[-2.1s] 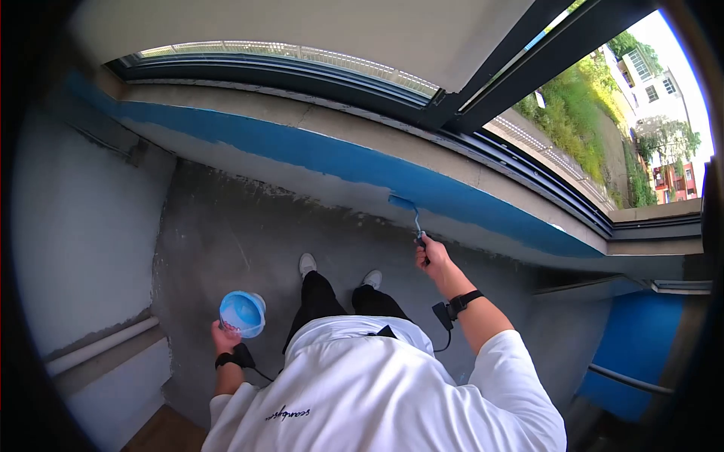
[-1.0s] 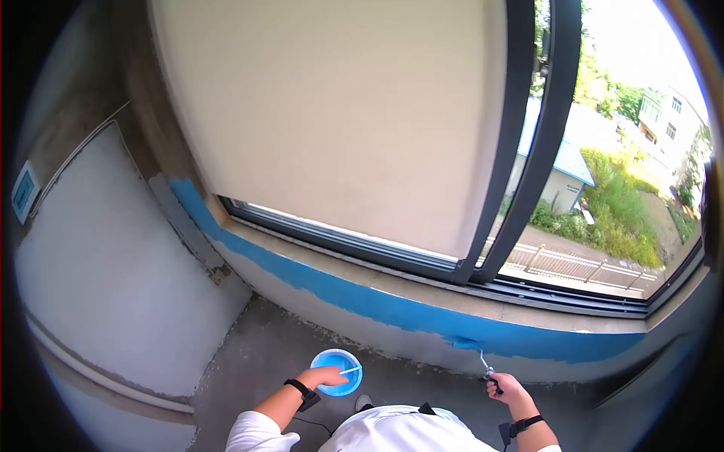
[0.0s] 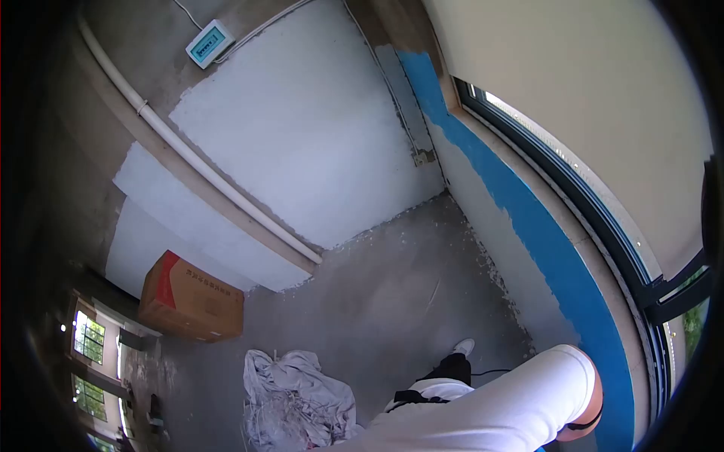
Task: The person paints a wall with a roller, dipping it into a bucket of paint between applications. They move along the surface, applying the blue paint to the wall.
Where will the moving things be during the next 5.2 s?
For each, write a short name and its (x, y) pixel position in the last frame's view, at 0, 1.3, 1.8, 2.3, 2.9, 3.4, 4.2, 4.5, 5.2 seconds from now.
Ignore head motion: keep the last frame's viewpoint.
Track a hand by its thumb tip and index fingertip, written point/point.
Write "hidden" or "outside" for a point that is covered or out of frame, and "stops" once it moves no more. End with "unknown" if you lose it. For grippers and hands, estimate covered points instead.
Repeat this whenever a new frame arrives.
small blue paint roller: hidden (562, 435) (583, 407) (586, 425) (588, 441) (599, 433) (592, 451) (601, 422) (599, 431)
small plastic bucket of blue paint: hidden (520, 351) (441, 326) (367, 346) (393, 348) (399, 346) (411, 353) (419, 354) (395, 361)

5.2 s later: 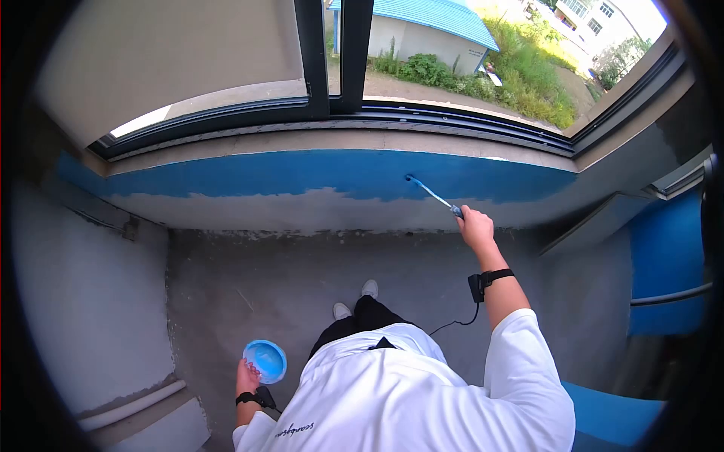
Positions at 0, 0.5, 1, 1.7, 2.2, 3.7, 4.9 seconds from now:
small blue paint roller: (432, 194) (477, 210) (461, 188) (494, 194) (360, 188) (438, 191) (366, 204)
small plastic bucket of blue paint: (265, 362) (282, 370) (301, 372) (349, 399) (318, 395) (251, 353) (219, 334)
left hand: (244, 357)/(250, 363) (262, 367)/(269, 372) (276, 376)/(283, 381) (320, 412)/(330, 414) (301, 403)/(309, 406) (221, 360)/(228, 366) (203, 333)/(208, 338)
right hand: (463, 218)/(471, 216) (498, 241)/(506, 241) (489, 208)/(496, 207) (515, 216)/(520, 217) (397, 202)/(407, 198) (457, 214)/(466, 214) (380, 236)/(389, 240)

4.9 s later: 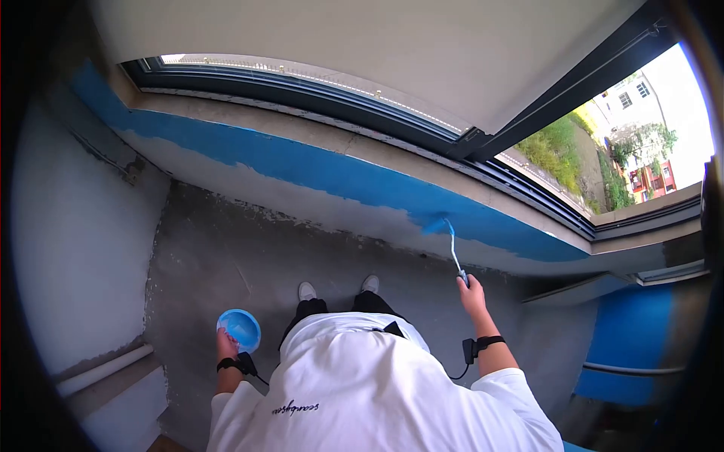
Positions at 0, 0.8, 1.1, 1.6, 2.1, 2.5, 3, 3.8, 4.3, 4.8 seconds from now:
small blue paint roller: (452, 245) (411, 232) (422, 234) (408, 233) (438, 236) (374, 261) (323, 273) (297, 274) (315, 273) (304, 272)
small plastic bucket of blue paint: (239, 331) (232, 321) (232, 326) (236, 312) (251, 280) (273, 266) (275, 273) (261, 280) (260, 274) (267, 274)
left hand: (220, 327)/(225, 333) (217, 321)/(221, 326) (219, 324)/(222, 329) (220, 310)/(224, 315) (242, 271)/(244, 277) (257, 253)/(269, 264) (259, 255)/(277, 268) (259, 264)/(273, 270) (262, 262)/(273, 265) (269, 260)/(279, 265)
right hand: (460, 278)/(464, 283) (421, 241)/(417, 249) (436, 250)/(431, 258) (418, 245)/(414, 251) (451, 261)/(447, 272) (408, 291)/(412, 286) (363, 290)/(366, 279) (328, 288)/(338, 280) (353, 288)/(363, 280) (337, 291)/(350, 283)

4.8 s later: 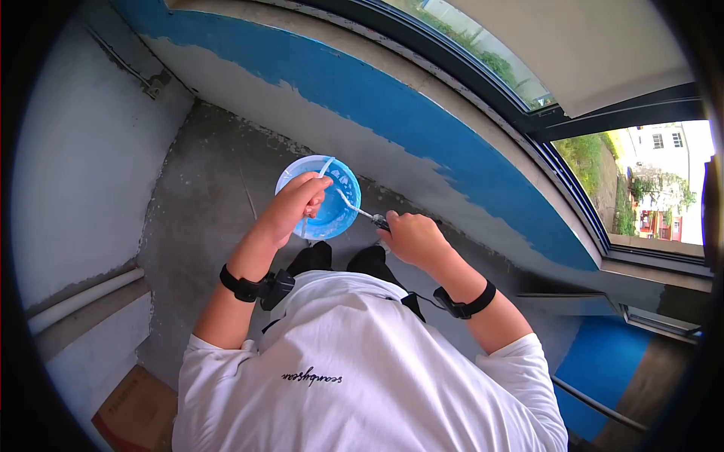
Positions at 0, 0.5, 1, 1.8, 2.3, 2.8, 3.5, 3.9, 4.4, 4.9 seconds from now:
small blue paint roller: (351, 206) (379, 206) (376, 215) (428, 219) (473, 245) (485, 249) (487, 248) (483, 248) (477, 251) (480, 253)
small plastic bucket of blue paint: (318, 198) (333, 201) (325, 202) (426, 222) (504, 251) (528, 259) (527, 253) hidden hidden hidden
left hand: (325, 181)/(334, 189) (347, 189)/(356, 196) (336, 187)/(344, 193) (420, 199)/(427, 201) (506, 234)/(502, 230) (535, 246)/(522, 239) (534, 242)/(520, 235) unknown
right hand: (385, 233)/(399, 227) (416, 237)/(428, 231) (416, 246)/(431, 241) (454, 261)/(463, 255) (490, 281)/(494, 277) (498, 286)/(503, 282) (497, 285)/(501, 281) (495, 283)/(498, 280) stops

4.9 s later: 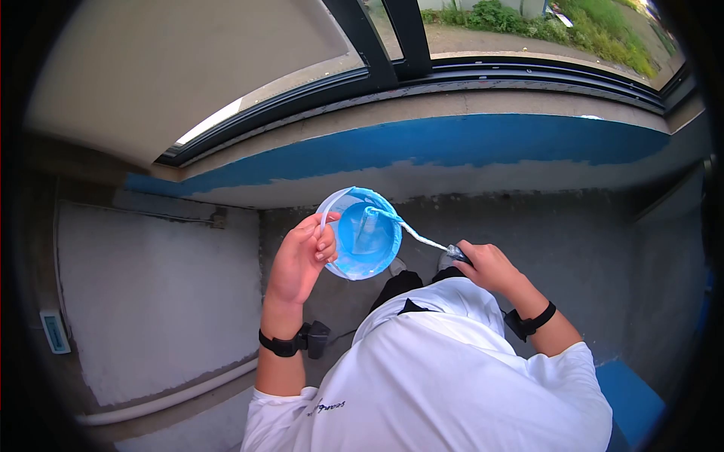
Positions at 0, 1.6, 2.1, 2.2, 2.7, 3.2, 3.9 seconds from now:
small blue paint roller: (414, 235) (415, 237) (417, 233) (417, 233) (438, 215) (456, 189) (442, 182)
small plastic bucket of blue paint: hidden hidden (366, 230) (366, 230) (365, 229) (358, 215) (301, 264)
right hand: (458, 263)/(466, 258) (457, 266)/(466, 260) (459, 263)/(466, 257) (459, 263)/(466, 257) (469, 252)/(475, 252) (462, 223)/(462, 232) (446, 199)/(446, 207)

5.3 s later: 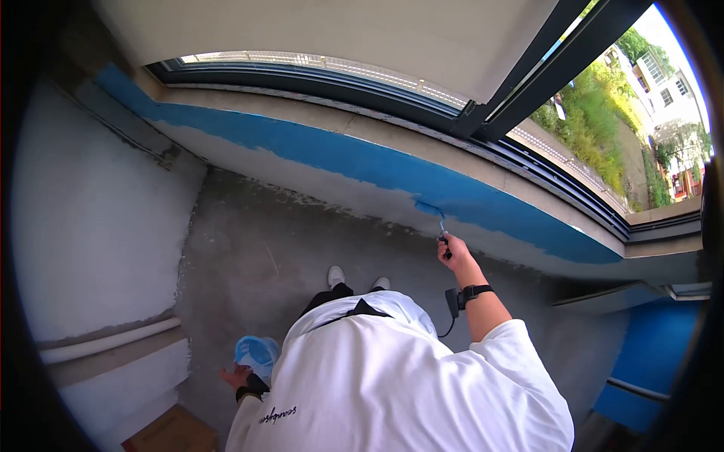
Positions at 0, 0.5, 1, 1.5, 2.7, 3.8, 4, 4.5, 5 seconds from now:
small blue paint roller: (441, 223) (492, 233) (491, 235) (462, 233) (439, 225) (484, 238) (475, 239) (524, 242) (509, 236)
small plastic bucket of blue paint: (257, 357) (254, 336) (258, 323) (265, 366) (247, 281) (267, 293) (273, 314) (278, 329) (280, 325)
left hand: (220, 365)/(233, 364) (220, 342)/(232, 342) (218, 332)/(234, 335) (221, 372)/(237, 375) (219, 274)/(228, 283) (223, 284)/(235, 294) (225, 305)/(240, 315) (228, 327)/(244, 333) (231, 334)/(248, 336)
right hand: (445, 233)/(440, 239) (496, 262)/(487, 265) (493, 257)/(485, 260) (459, 241)/(456, 246) (438, 236)/(432, 242) (485, 268)/(487, 271) (496, 270)/(500, 264) (536, 271)/(540, 266) (523, 266)/(528, 262)

